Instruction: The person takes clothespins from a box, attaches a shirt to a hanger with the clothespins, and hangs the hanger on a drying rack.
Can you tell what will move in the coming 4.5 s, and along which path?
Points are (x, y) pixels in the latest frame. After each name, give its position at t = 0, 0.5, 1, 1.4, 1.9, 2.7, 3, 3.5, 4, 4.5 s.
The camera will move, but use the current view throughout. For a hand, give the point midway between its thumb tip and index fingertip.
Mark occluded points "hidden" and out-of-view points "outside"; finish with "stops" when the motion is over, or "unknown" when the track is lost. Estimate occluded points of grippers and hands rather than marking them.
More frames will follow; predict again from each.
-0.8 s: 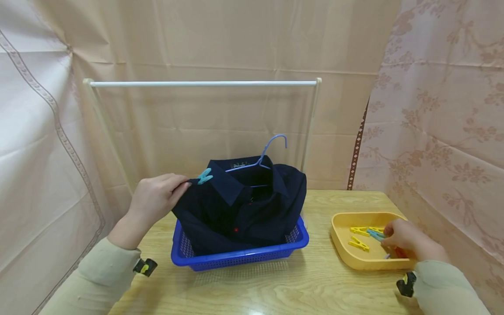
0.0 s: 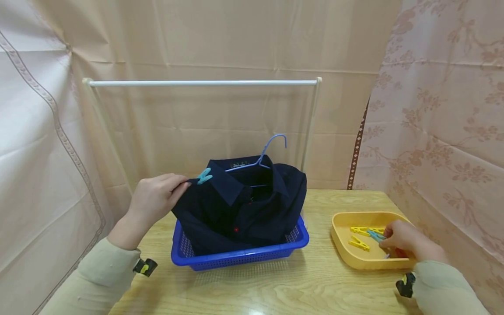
blue clothes hanger: (257, 163) (258, 163) (258, 163) (257, 162) (257, 162) (257, 158) (257, 155) (254, 150) stops
turquoise clothespin: (376, 235) (376, 235) (376, 233) (377, 227) (376, 215) (379, 205) (382, 202) (383, 195) (379, 187) (372, 181)
turquoise clothespin: (205, 176) (205, 176) (204, 175) (204, 176) (203, 175) (200, 173) (199, 171) (196, 169) stops
left hand: (190, 184) (190, 185) (189, 184) (189, 183) (188, 184) (186, 182) (185, 180) (181, 178) stops
right hand: (382, 244) (381, 243) (382, 239) (384, 230) (382, 218) (385, 206) (388, 202) (389, 194) (386, 187) (380, 181)

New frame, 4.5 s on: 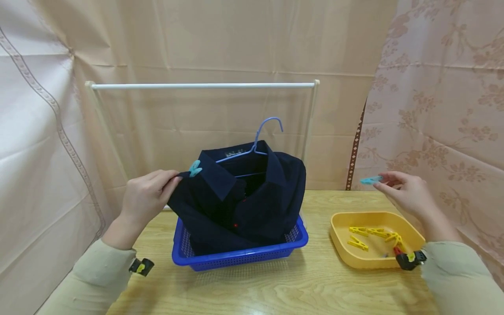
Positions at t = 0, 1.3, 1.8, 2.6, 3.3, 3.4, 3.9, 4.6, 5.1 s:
turquoise clothespin: (369, 180) (334, 168) (324, 167) (311, 166) (301, 161) (300, 160) (296, 158) (290, 159) (291, 161)
right hand: (378, 181) (341, 168) (331, 166) (320, 166) (309, 162) (309, 161) (304, 159) (297, 159) (297, 160)

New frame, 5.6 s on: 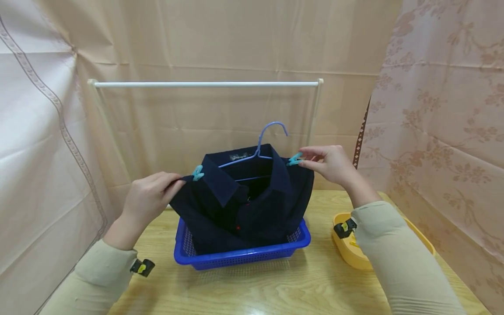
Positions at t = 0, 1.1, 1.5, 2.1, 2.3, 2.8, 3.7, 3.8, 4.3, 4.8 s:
dark navy shirt: (243, 202) (242, 200) (240, 199) (236, 196) (234, 196) (230, 195) (227, 196) stops
blue clothes hanger: (257, 155) (255, 150) (251, 148) (240, 141) (237, 140) (230, 140) (224, 142) (224, 142) (222, 145) (219, 146)
turquoise clothespin: (295, 159) (295, 157) (292, 155) (282, 147) (279, 145) (272, 143) (265, 144) (265, 144) (262, 146) (259, 147)
turquoise clothespin: (198, 173) (195, 170) (192, 168) (184, 166) (181, 165) (176, 166) (172, 170) (172, 170) (171, 173) (169, 174)
left hand: (184, 180) (180, 179) (177, 178) (170, 176) (168, 176) (164, 177) (160, 182) (160, 182) (158, 183) (157, 186)
right hand: (300, 158) (304, 156) (315, 157) (323, 160) (323, 163) (320, 172) (312, 186) (311, 188) (306, 196) (302, 201)

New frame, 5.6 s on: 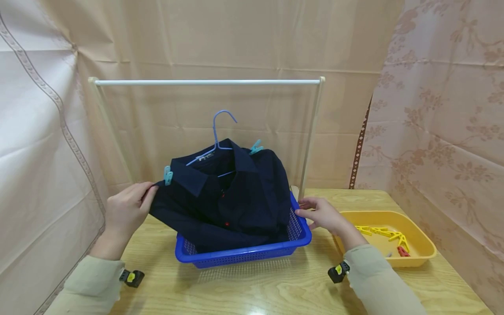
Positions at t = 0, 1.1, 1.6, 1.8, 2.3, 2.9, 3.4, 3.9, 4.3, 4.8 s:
dark navy shirt: (225, 199) (225, 199) (225, 199) (225, 199) (220, 199) (209, 198) (199, 197) (190, 196) (185, 196) (182, 194)
blue clothes hanger: (217, 147) (216, 147) (216, 147) (216, 147) (214, 147) (204, 144) (195, 143) (182, 139) (169, 136) (164, 134)
turquoise clothespin: (256, 147) (255, 147) (255, 148) (255, 148) (253, 149) (242, 145) (233, 145) (219, 139) (208, 134) (202, 132)
turquoise clothespin: (168, 175) (167, 175) (168, 175) (168, 175) (166, 174) (157, 173) (149, 174) (137, 172) (126, 171) (119, 170)
blue plastic basket: (243, 240) (243, 240) (243, 240) (243, 240) (236, 240) (221, 238) (208, 238) (198, 238) stops
left hand: (156, 187) (156, 187) (157, 186) (157, 186) (154, 185) (146, 184) (136, 185) (125, 184) (114, 183) (108, 184)
right hand: (297, 208) (296, 211) (296, 212) (296, 212) (291, 214) (279, 216) (267, 220) (260, 223) stops

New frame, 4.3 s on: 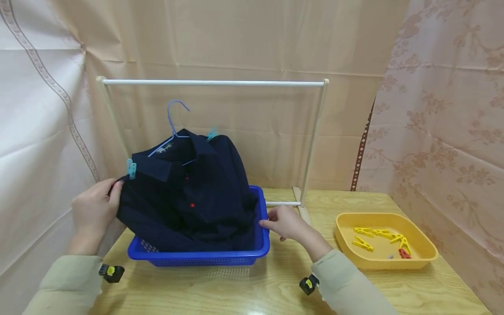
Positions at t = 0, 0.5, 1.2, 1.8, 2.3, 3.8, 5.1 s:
dark navy shirt: (189, 194) (186, 193) (187, 193) (186, 192) (185, 191) (181, 190) (176, 196)
blue clothes hanger: (174, 135) (169, 133) (171, 133) (170, 131) (169, 130) (164, 128) (169, 134)
turquoise clothespin: (213, 134) (207, 132) (208, 132) (209, 130) (206, 129) (202, 127) (206, 134)
turquoise clothespin: (131, 169) (125, 168) (127, 168) (126, 165) (124, 164) (121, 163) (124, 167)
left hand: (120, 181) (114, 182) (115, 180) (115, 177) (112, 176) stops
right hand: (262, 223) (262, 223) (269, 215) (278, 202) (274, 189) (221, 197) (194, 214)

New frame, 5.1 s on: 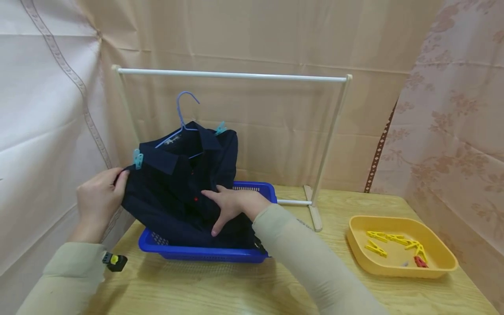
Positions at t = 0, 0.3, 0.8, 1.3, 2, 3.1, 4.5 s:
blue clothes hanger: (184, 128) (183, 129) (184, 131) (187, 135) (189, 137) (190, 138) (188, 132)
turquoise clothespin: (220, 129) (221, 130) (221, 132) (223, 137) (225, 139) (227, 142) (224, 134)
right hand: (206, 210) (205, 213) (204, 218) (210, 227) (216, 234) (221, 234) (224, 213)

